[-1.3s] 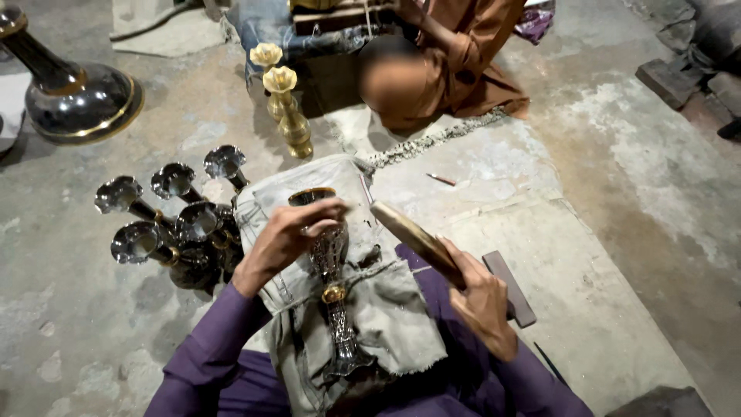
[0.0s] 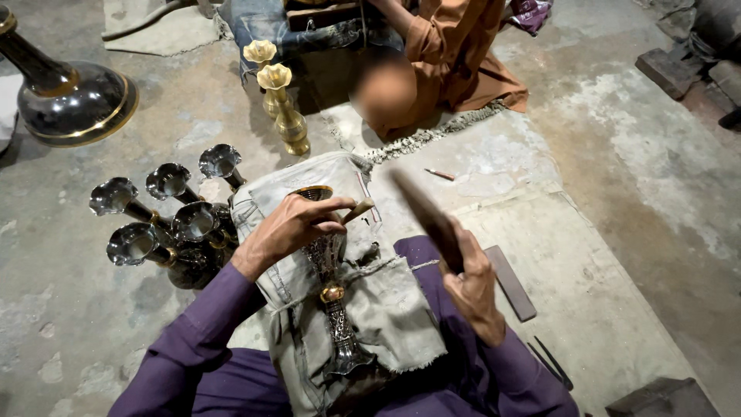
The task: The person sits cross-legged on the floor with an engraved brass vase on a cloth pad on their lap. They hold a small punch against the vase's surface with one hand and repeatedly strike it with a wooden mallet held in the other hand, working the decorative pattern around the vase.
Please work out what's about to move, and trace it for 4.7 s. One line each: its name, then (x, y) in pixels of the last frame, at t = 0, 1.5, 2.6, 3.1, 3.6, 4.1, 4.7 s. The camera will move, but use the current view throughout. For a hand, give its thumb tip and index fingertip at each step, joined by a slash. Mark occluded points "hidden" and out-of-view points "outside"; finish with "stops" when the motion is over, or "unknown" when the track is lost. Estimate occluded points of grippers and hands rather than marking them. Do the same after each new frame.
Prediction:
wooden mallet: (428, 222) (445, 245) (446, 243) (451, 242) (453, 238) (418, 230) (437, 223)
right hand: (453, 256)/(454, 216) (443, 268)/(456, 238) (446, 271)/(463, 237) (446, 274)/(463, 236) (438, 272)/(457, 233) (431, 276)/(432, 228) (431, 257)/(444, 226)

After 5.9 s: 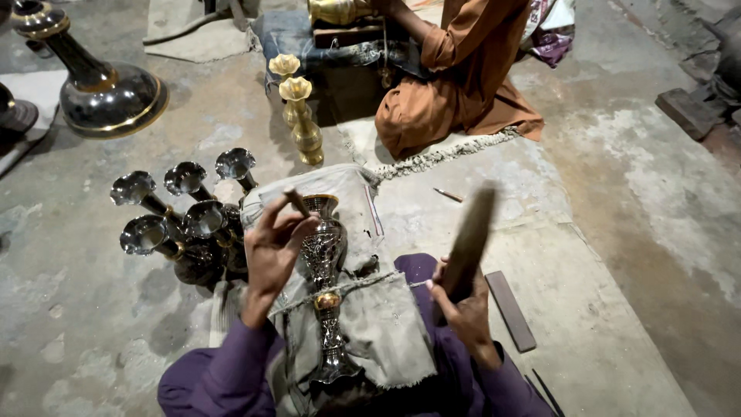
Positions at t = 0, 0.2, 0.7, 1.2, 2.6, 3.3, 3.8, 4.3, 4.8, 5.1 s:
wooden mallet: (467, 247) (451, 260) (391, 210) (401, 188) (413, 180) (383, 173) (375, 170) (363, 170) (395, 183) (406, 193)
small engraving punch: (301, 206) (298, 213) (306, 224) (309, 225) (306, 221) (308, 217) (310, 214) (309, 215) (295, 228) (306, 226)
left hand: (313, 224)/(299, 192) (313, 230)/(294, 205) (320, 234)/(302, 212) (324, 234)/(306, 215) (322, 230)/(300, 212) (323, 229)/(300, 209) (324, 228)/(302, 208) (322, 229)/(301, 209) (310, 234)/(288, 216) (316, 236)/(302, 214)
right hand: (430, 284)/(441, 262) (391, 293)/(396, 282) (426, 232)/(402, 196) (421, 180)/(375, 166) (424, 179)/(380, 161) (418, 179)/(381, 146) (417, 179)/(378, 142) (402, 181)/(369, 141) (431, 188)/(393, 152) (433, 202)/(399, 170)

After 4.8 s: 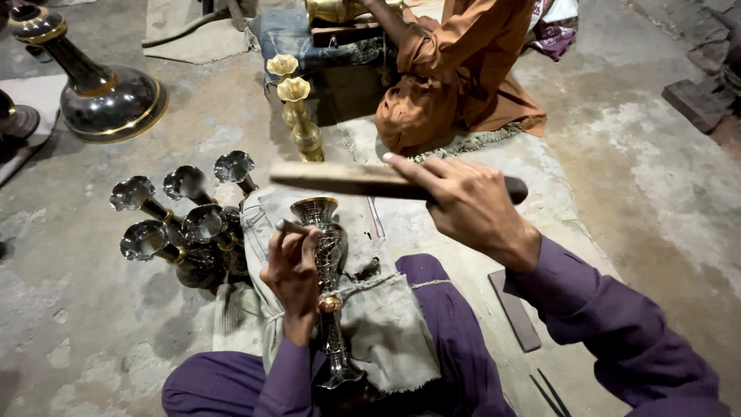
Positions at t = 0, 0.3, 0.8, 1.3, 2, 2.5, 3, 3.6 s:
wooden mallet: (396, 183) (408, 193) (380, 188) (393, 193) (392, 188) (390, 185) (385, 185) (417, 208)
small engraving punch: (296, 229) (308, 227) (305, 232) (306, 227) (307, 222) (310, 221) (312, 222) (314, 228)
left hand: (312, 235)/(290, 218) (318, 237)/(303, 215) (314, 239)/(296, 220) (315, 237)/(296, 216) (315, 234)/(296, 213) (319, 236)/(299, 215) (321, 236)/(302, 215) (320, 237)/(305, 218)
right hand: (432, 187)/(394, 151) (435, 201)/(400, 170) (412, 198)/(393, 164) (422, 193)/(391, 170) (431, 197)/(404, 161) (431, 204)/(403, 159) (431, 205)/(405, 159) (438, 202)/(397, 185)

